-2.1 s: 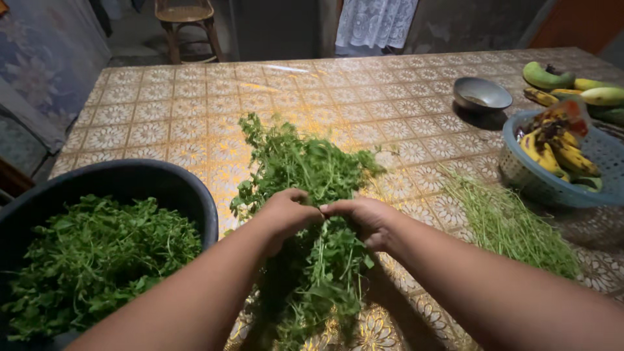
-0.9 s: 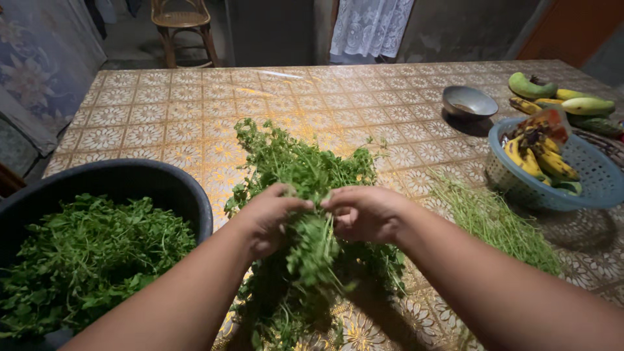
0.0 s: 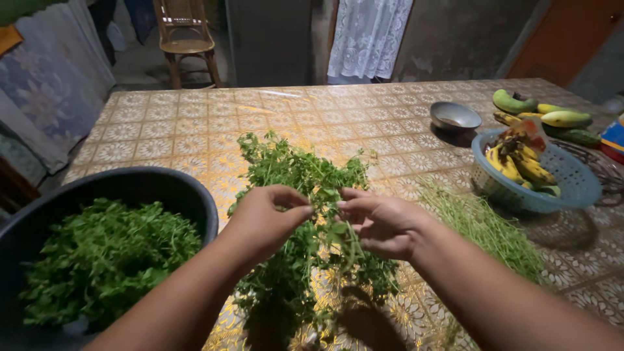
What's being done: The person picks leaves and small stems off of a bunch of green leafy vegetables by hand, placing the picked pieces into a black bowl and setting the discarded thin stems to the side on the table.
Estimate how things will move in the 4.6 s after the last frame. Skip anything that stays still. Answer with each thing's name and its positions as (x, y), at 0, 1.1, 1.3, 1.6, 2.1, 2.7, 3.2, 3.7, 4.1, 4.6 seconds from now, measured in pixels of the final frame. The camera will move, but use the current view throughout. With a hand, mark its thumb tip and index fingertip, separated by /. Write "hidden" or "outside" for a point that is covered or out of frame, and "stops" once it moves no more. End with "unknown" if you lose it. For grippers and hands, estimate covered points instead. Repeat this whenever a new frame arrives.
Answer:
long leafy green sprig: (327, 224) (314, 267) (317, 270) (317, 270) (323, 258) (318, 269) (323, 262) (327, 261) (325, 264) (334, 254)
left hand: (309, 214)/(306, 207) (311, 268)/(310, 263) (315, 270)/(305, 269) (313, 262)/(303, 260) (324, 260)/(315, 258) (316, 247)/(315, 242) (318, 250)/(311, 251) (317, 249)/(312, 240) (320, 251)/(310, 251) (291, 229)/(294, 233)
right hand: (341, 203)/(337, 192) (322, 263)/(322, 269) (321, 265)/(323, 265) (322, 267)/(327, 269) (323, 255)/(326, 262) (323, 263)/(325, 269) (332, 258)/(334, 259) (334, 257)/(341, 256) (331, 262)/(335, 261) (339, 251)/(337, 256)

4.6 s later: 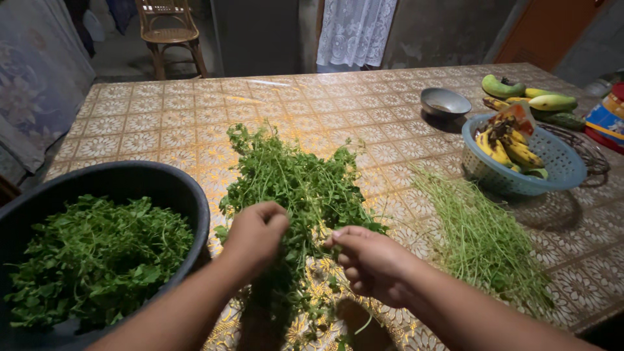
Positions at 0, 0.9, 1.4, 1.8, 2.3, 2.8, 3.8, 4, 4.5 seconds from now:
long leafy green sprig: (330, 246) (327, 223) (322, 236) (323, 241) (330, 233) (333, 230) (333, 209) (352, 206) (345, 202)
left hand: (285, 222)/(289, 225) (307, 217)/(306, 223) (297, 224)/(298, 217) (320, 248)/(317, 243) (281, 208)/(289, 213) (327, 227)/(328, 227) (313, 207)/(319, 186) (279, 202)/(281, 186) (344, 186)/(339, 173)
right hand: (334, 242)/(333, 248) (340, 222)/(337, 217) (324, 236)/(330, 239) (328, 237)/(328, 239) (334, 236)/(334, 240) (340, 227)/(343, 234) (344, 213)/(342, 222) (364, 199)/(359, 206) (346, 206)/(342, 204)

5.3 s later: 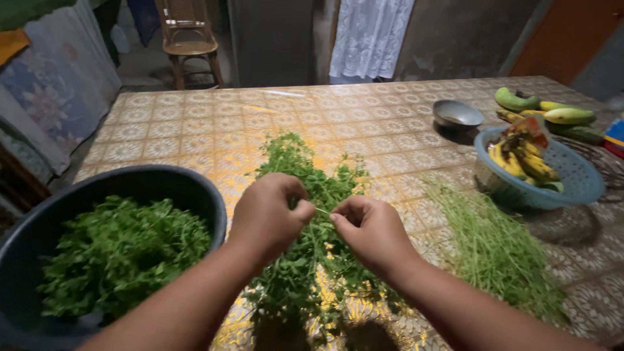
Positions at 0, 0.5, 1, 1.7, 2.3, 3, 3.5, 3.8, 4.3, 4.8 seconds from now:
long leafy green sprig: (330, 216) (310, 222) (305, 215) (328, 200) (320, 197) (339, 198) (319, 211) (321, 213) (446, 232) (477, 206)
left hand: (311, 206)/(306, 202) (161, 206)/(155, 202) (277, 202)/(269, 177) (300, 230)/(303, 216) (313, 195)/(309, 196) (298, 253)/(314, 238) (312, 214)/(304, 215) (245, 184)/(246, 183) (303, 213)/(304, 206) (347, 233)/(343, 208)
right hand: (333, 220)/(333, 220) (308, 214)/(311, 222) (305, 210)/(311, 218) (334, 193)/(336, 203) (327, 195)/(328, 197) (341, 193)/(341, 200) (320, 210)/(316, 212) (318, 207)/(315, 208) (423, 163)/(427, 166) (471, 187)/(477, 185)

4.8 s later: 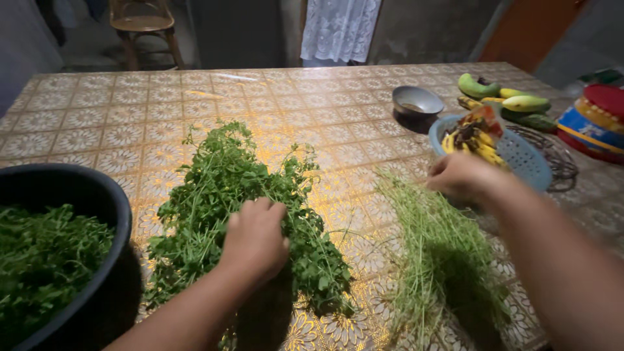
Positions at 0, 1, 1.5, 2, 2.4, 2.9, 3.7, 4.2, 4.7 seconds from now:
bunch of leafy greens: (244, 214) (247, 214) (257, 216) (256, 234) (232, 240) stops
thin leafy green sprig: hidden hidden (264, 215) (191, 189) (215, 212) (222, 244) (225, 268) (227, 253) (245, 284)
left hand: (283, 242)/(280, 214) (281, 227)/(285, 234) (250, 200)/(253, 204) (173, 166)/(184, 170) (178, 175)/(184, 181) (213, 266)/(213, 264) (217, 274)/(210, 275) (211, 239)/(221, 238) (240, 287)/(230, 284)
right hand: (423, 185)/(430, 183) (305, 254)/(285, 221) (297, 257)/(298, 230) (305, 228)/(313, 198) (263, 217)/(291, 212) (234, 252)/(237, 251) (232, 267)/(237, 272) (233, 263)/(242, 274) (248, 288)/(242, 278)

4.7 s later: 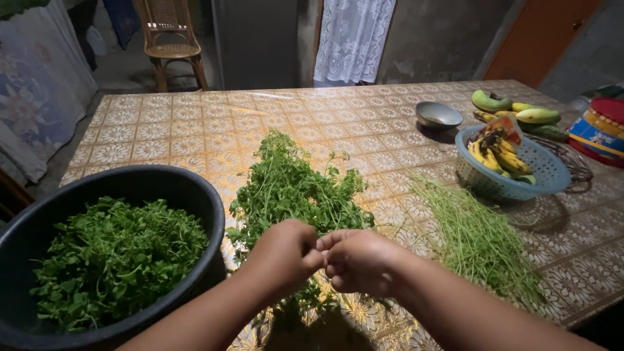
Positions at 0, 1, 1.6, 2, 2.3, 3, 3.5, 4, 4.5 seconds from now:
thin leafy green sprig: (323, 253) (317, 224) (313, 219) (308, 216) (321, 204) (306, 222) (398, 206) hidden hidden
left hand: (322, 254)/(312, 253) (316, 221)/(316, 227) (215, 193)/(198, 179) (304, 237)/(313, 212) (277, 217)/(280, 200) (275, 201)/(266, 198) (289, 203)/(290, 196) (343, 221)/(348, 216) (310, 187)/(318, 178)
right hand: (323, 258)/(317, 251) (316, 233)/(317, 235) (319, 220)/(310, 222) (319, 214)/(312, 220) (333, 200)/(321, 206) (310, 219)/(304, 224) (398, 198)/(402, 201) (421, 215)/(426, 195) (341, 244)/(336, 236)

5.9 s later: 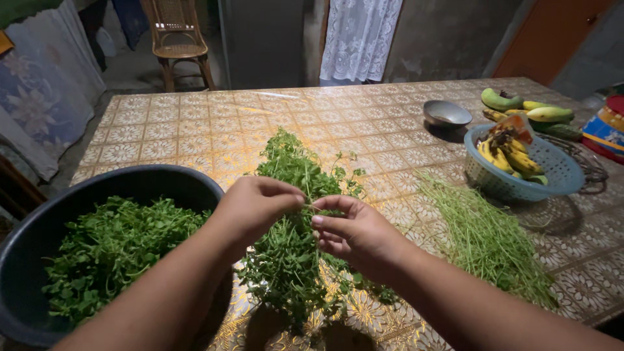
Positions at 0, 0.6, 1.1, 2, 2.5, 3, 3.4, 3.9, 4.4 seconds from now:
slender leafy green sprig: (309, 203) (318, 223) (327, 232) (330, 227) (339, 225) (338, 227) (342, 217) (347, 222) (339, 215)
left hand: (297, 202)/(299, 198) (272, 197)/(282, 198) (325, 216)/(321, 217) (288, 218)/(297, 213) (330, 219)/(332, 220) (309, 218)/(310, 220) (313, 210)/(331, 196) (341, 216)/(339, 212) (324, 225)/(319, 223)
right hand: (319, 220)/(316, 211) (326, 233)/(321, 223) (327, 235)/(325, 229) (338, 226)/(338, 228) (345, 231)/(341, 235) (347, 227)/(343, 236) (353, 227)/(347, 231) (350, 219)/(349, 227) (346, 223)/(351, 231)

